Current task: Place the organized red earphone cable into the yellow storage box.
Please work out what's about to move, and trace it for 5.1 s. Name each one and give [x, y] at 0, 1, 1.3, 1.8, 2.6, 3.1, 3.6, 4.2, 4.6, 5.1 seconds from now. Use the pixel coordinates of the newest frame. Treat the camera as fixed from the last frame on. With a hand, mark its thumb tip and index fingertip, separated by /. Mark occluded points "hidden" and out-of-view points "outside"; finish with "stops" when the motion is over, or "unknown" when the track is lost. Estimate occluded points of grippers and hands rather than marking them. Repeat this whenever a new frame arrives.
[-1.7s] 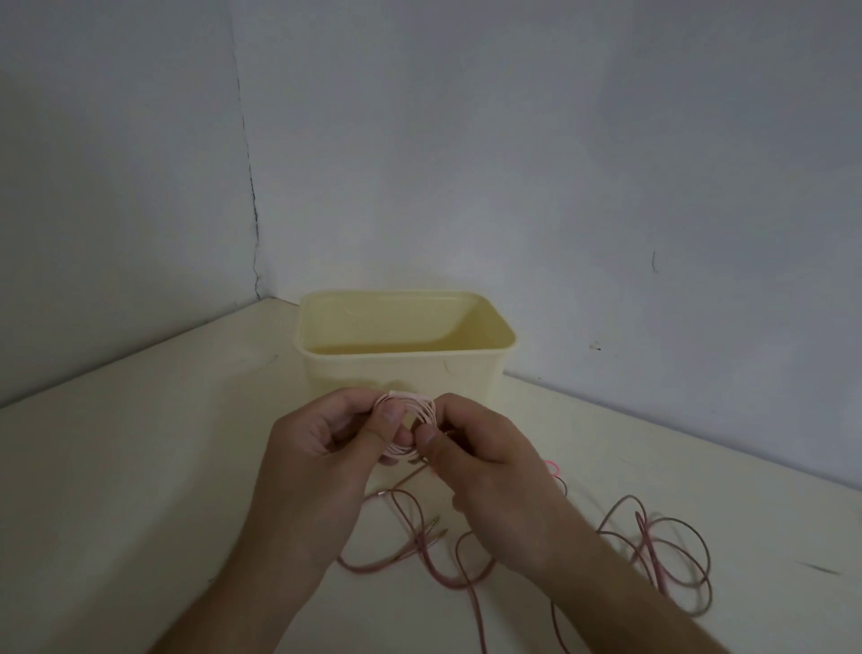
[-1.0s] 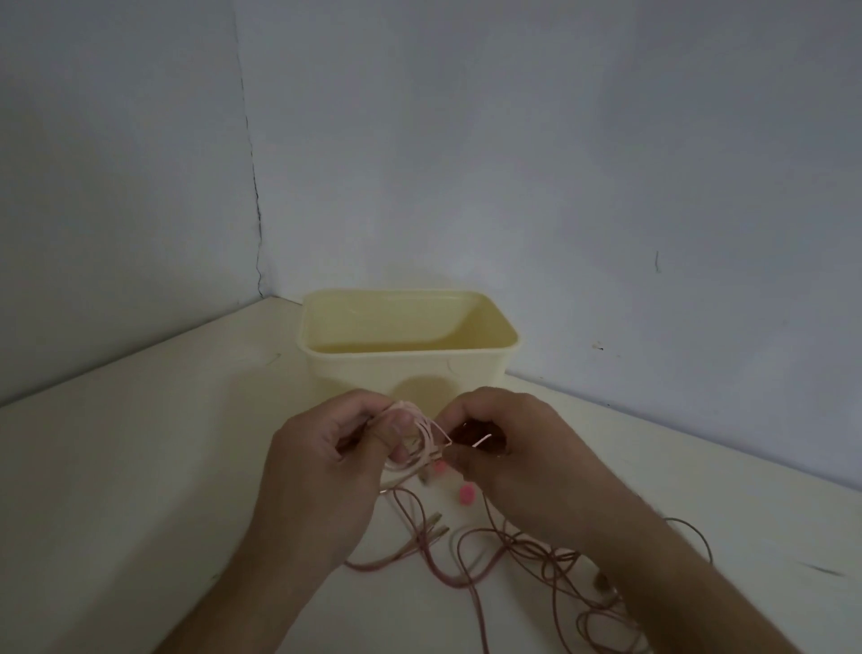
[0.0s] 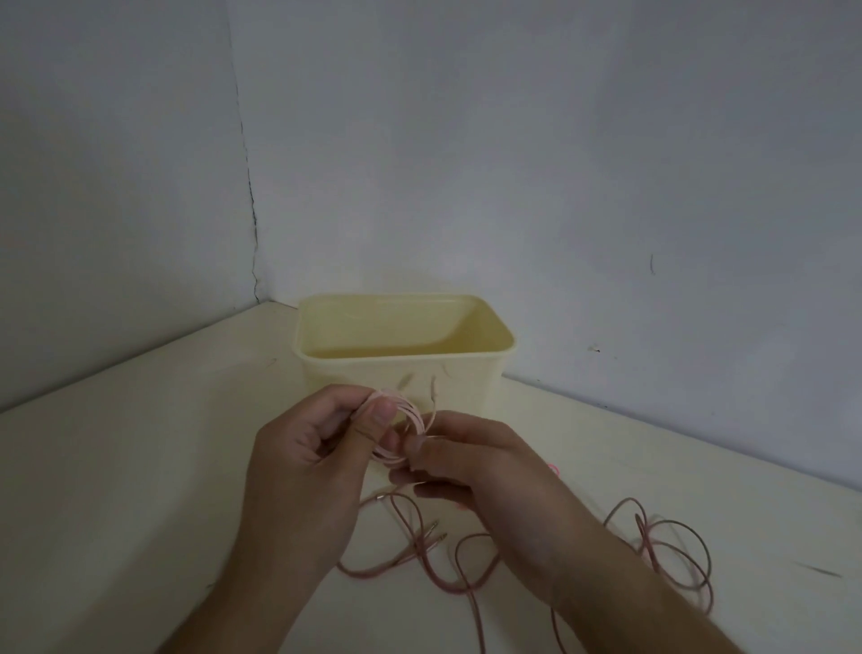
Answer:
pale pink coiled earphones: [397, 426] [425, 474] [421, 458] [422, 441] [422, 452] [405, 440] [404, 441] [399, 443] [413, 458] [418, 467]
pink cable tie: [456, 489] [456, 489] [456, 489] [456, 489] [456, 489] [456, 489] [441, 467] [407, 449] [420, 445] [425, 436]
left hand: [385, 402]/[401, 411] [424, 434]/[439, 423] [411, 430]/[432, 425] [401, 428]/[422, 406] [402, 431]/[422, 415] [381, 418]/[407, 405] [380, 420]/[406, 408] [390, 425]/[410, 403] [405, 436]/[430, 419] [414, 441]/[440, 432]
right hand: [408, 446]/[394, 454] [438, 445]/[456, 473] [432, 431]/[439, 458] [436, 428]/[435, 446] [464, 426]/[432, 444] [482, 461]/[458, 458] [464, 465]/[462, 466] [411, 451]/[426, 464] [417, 438]/[449, 465] [429, 448]/[454, 471]

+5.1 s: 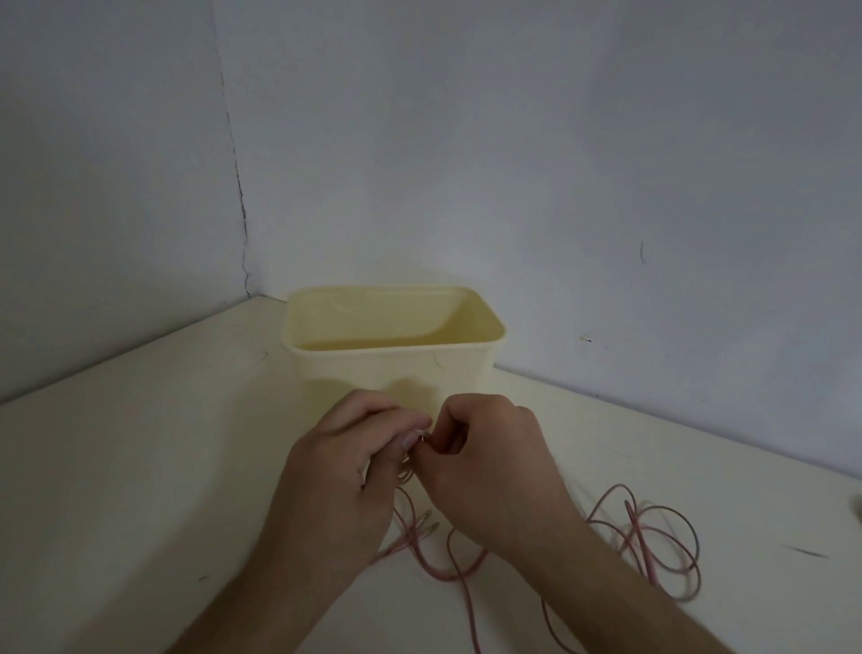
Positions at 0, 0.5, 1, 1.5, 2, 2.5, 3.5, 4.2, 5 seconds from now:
pale pink coiled earphones: [408, 457] [422, 450] [422, 444] [415, 450] [414, 458] [419, 460] [411, 445] [408, 444] [417, 436]
pink cable tie: [412, 424] [416, 416] [420, 407] [424, 418] [418, 419] [429, 424] [420, 424] [423, 414] [419, 412]
left hand: [404, 431]/[431, 421] [412, 434]/[439, 425] [418, 424]/[425, 417] [409, 439]/[439, 423] [400, 432]/[425, 411] [410, 425]/[430, 410] [399, 422]/[418, 399] [395, 422]/[419, 406] [393, 421]/[412, 416]
right hand: [420, 438]/[445, 461] [415, 432]/[437, 451] [416, 418]/[438, 445] [419, 436]/[434, 446] [446, 423]/[429, 438] [430, 421]/[445, 405] [434, 437]/[400, 417] [412, 441]/[407, 435] [417, 421]/[415, 426]

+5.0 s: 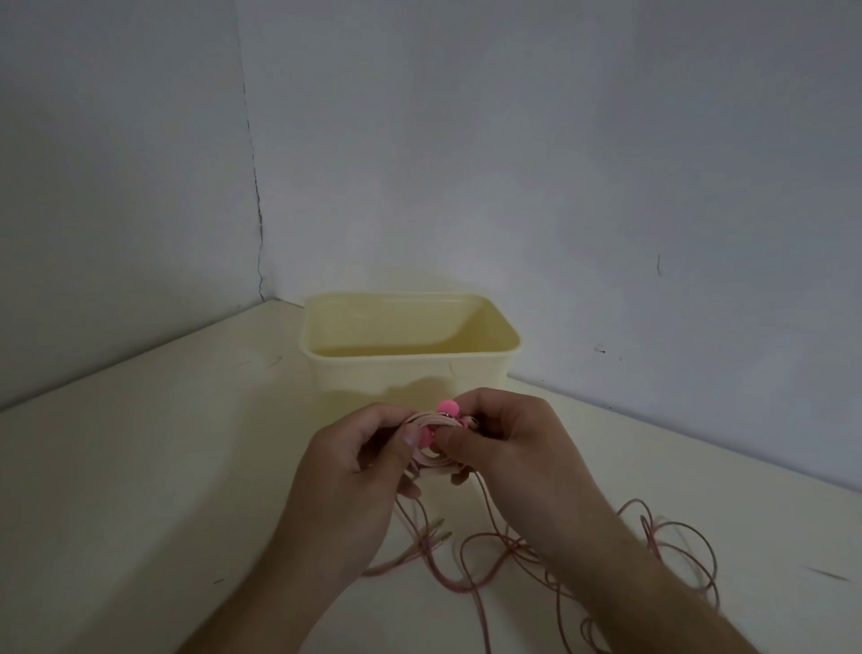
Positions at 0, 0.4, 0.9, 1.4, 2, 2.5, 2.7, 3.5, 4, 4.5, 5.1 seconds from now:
pale pink coiled earphones: [434, 445] [433, 444] [423, 433] [424, 439] [422, 456] [435, 456] [430, 461] [434, 477] [442, 474] [434, 468] [434, 466]
left hand: [408, 429]/[428, 424] [425, 430]/[433, 410] [430, 444]/[425, 407] [428, 434]/[434, 416] [404, 429]/[418, 421] [425, 433]/[431, 431] [423, 420]/[422, 443] [437, 432]/[430, 450] [436, 438]/[430, 442] [429, 430]/[433, 419] [422, 434]/[433, 429]
right hand: [434, 430]/[432, 435] [437, 427]/[430, 432] [446, 434]/[423, 438] [438, 435]/[421, 438] [420, 449]/[412, 438] [438, 425]/[432, 441] [428, 435]/[425, 453] [451, 419]/[437, 454] [441, 421]/[447, 445] [443, 424]/[426, 443] [447, 417]/[443, 433]

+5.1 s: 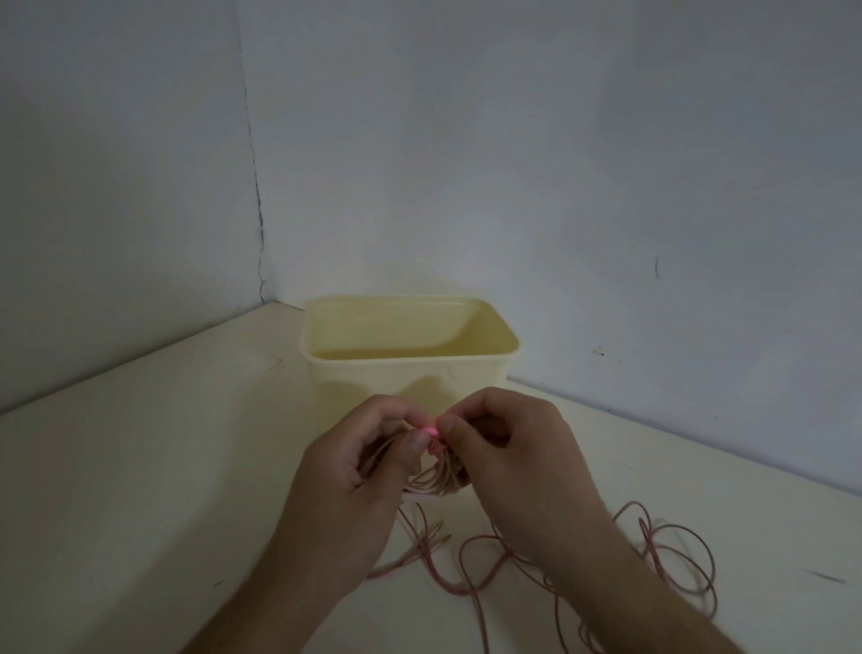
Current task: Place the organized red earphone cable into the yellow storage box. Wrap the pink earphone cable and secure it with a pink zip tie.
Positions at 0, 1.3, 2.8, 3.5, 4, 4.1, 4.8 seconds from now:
pink cable tie: [432, 437] [446, 440] [425, 360] hidden hidden hidden hidden
dark red earphone cable: [509, 560] [509, 560] [509, 560] [606, 611] [521, 558] [508, 569] [436, 500]
left hand: [421, 437]/[432, 432] [429, 444]/[444, 441] [368, 420]/[365, 371] [521, 551]/[511, 524] [496, 496]/[484, 477] [481, 472]/[482, 496] [399, 425]/[417, 427]
right hand: [446, 420]/[442, 436] [455, 422]/[450, 425] [554, 354]/[509, 327] [553, 527]/[554, 545] [438, 374]/[438, 393] [417, 425]/[398, 406] [466, 423]/[460, 421]

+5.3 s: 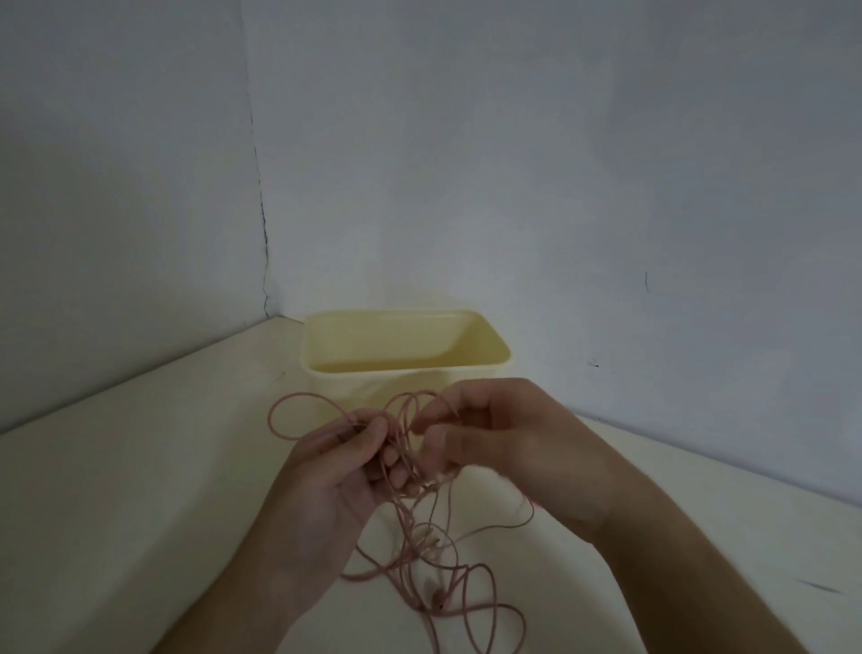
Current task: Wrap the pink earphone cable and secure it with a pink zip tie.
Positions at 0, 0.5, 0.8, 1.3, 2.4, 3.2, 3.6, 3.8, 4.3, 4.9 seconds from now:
dark red earphone cable: [422, 512] [454, 509] [439, 535] [472, 531] [482, 562] [476, 536] [472, 528] [470, 501] [424, 521] [422, 523]
left hand: [389, 429]/[402, 439] [361, 433]/[340, 398] [405, 431]/[420, 458] [282, 382]/[248, 452] [444, 459]/[436, 457] [416, 445]/[426, 475] [419, 446]/[414, 491] [412, 454]/[393, 474] [435, 447]/[409, 490] [435, 457]/[436, 464]
right hand: [435, 439]/[426, 441] [508, 373]/[475, 362] [446, 428]/[412, 429] [615, 283]/[594, 354] [499, 364]/[495, 396] [530, 474]/[533, 463] [427, 448]/[450, 484] [513, 405]/[545, 441] [428, 451]/[418, 471] [420, 472]/[380, 428]

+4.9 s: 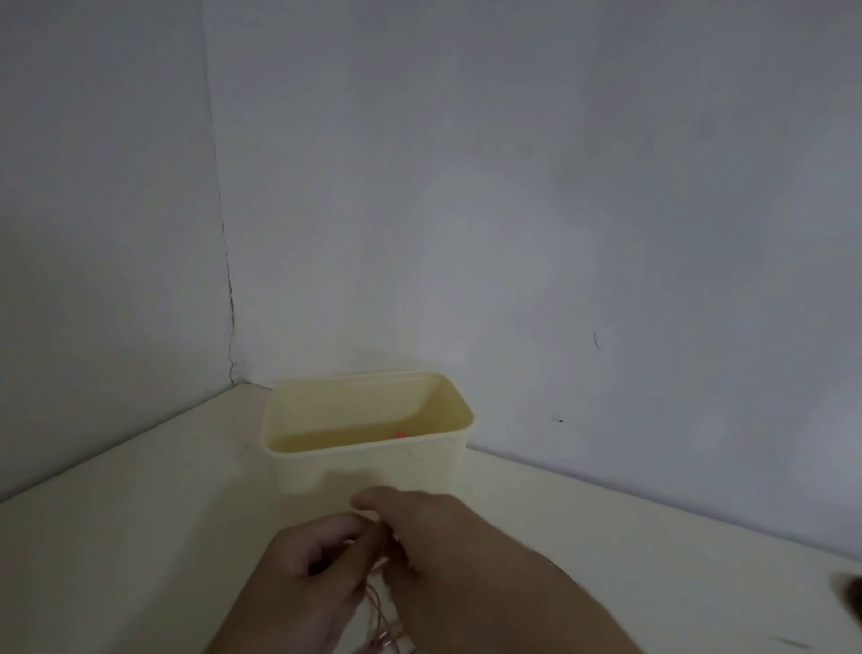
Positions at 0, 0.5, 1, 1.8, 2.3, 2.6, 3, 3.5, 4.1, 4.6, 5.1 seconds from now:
dark red earphone cable: [380, 620] [455, 630] [457, 648] [466, 646] outside outside [494, 624] [468, 652] outside [499, 625] [523, 615]
left hand: [395, 542]/[399, 546] [352, 516]/[353, 541] [332, 506]/[332, 544] [341, 513]/[349, 546] [346, 514]/[332, 559] [378, 531]/[384, 565] [345, 512]/[334, 559] [376, 518]/[363, 571] [374, 527]/[380, 568] [355, 525]/[355, 564] [346, 519]/[340, 566]
right hand: [381, 557]/[340, 512] [518, 493]/[514, 484] [529, 433]/[523, 466] [531, 482]/[515, 467] [570, 426]/[554, 445] [422, 547]/[372, 478] [543, 437]/[533, 467] [401, 527]/[390, 547] [385, 560]/[339, 540] [517, 460]/[505, 469] [551, 449]/[550, 472]

